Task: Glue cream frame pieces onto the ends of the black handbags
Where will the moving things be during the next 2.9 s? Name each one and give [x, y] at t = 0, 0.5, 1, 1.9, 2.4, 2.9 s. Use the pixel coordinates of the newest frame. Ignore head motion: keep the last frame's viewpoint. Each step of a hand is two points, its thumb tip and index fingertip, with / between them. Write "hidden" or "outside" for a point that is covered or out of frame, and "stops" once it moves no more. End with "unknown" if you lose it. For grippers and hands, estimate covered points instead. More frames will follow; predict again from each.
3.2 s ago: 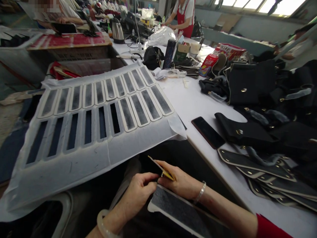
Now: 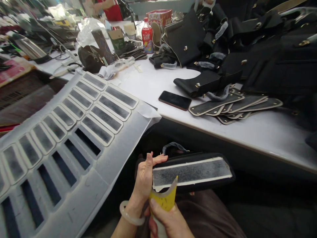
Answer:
yellow scraper tool: [163, 204] [166, 198] hidden hidden [251, 123] [269, 131]
black handbag: [192, 173] [197, 171] [203, 171] [194, 175] [185, 176] [187, 177]
cream frame piece: [192, 173] [198, 170] [205, 170] [194, 175] [186, 175] [188, 176]
left hand: [150, 153]/[168, 160] [152, 151]/[169, 160] [165, 155]/[163, 145] [151, 185]/[148, 166] [150, 175]/[149, 163] [151, 174]/[151, 161]

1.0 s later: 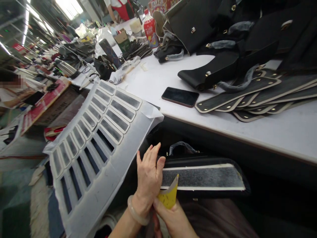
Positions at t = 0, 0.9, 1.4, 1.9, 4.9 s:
yellow scraper tool: hidden hidden [285, 121] [312, 132] [312, 132]
black handbag: [203, 178] [192, 182] [185, 180] stops
cream frame piece: [203, 178] [192, 180] [184, 178] stops
left hand: [161, 157]/[162, 147] [147, 185]/[147, 167] [147, 175]/[149, 163] [147, 175]/[150, 162] [136, 154]/[134, 149]

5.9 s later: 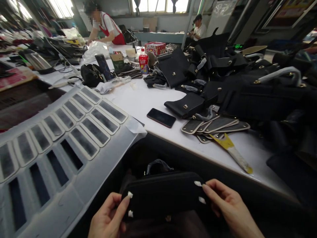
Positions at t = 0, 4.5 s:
right hand: [202, 183]/[204, 195] [199, 179]/[192, 164]

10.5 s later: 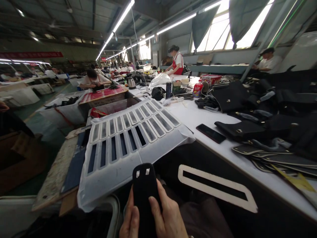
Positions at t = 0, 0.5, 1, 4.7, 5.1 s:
left hand: [131, 202]/[133, 187] [132, 202]/[134, 179] [136, 201]/[132, 183] [138, 171]/[140, 170] [137, 172]/[138, 170]

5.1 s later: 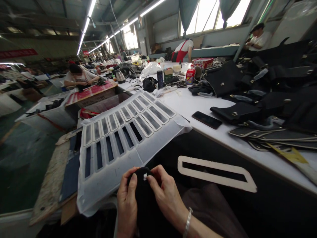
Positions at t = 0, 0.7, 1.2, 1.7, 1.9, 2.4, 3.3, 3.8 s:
black handbag: [146, 206] [138, 206] [155, 202] [150, 190] [154, 190] [158, 190] [160, 194] [163, 196]
black panel with white-wrapped studs: [146, 205] [144, 209] [158, 214] [151, 197] [154, 196] [159, 194] [163, 196] [165, 198]
left hand: [133, 174]/[135, 171] [112, 219]/[108, 199] [152, 215]/[147, 197] [141, 188]/[143, 176] [143, 183]/[151, 183] [144, 180]/[145, 167] [167, 189]/[157, 166] [157, 179]/[158, 166]
right hand: [151, 178]/[150, 180] [173, 185]/[173, 175] [162, 196]/[164, 183] [153, 184]/[153, 187] [156, 182]/[155, 184] [162, 177]/[163, 159] [165, 182]/[165, 186] [162, 171]/[163, 173]

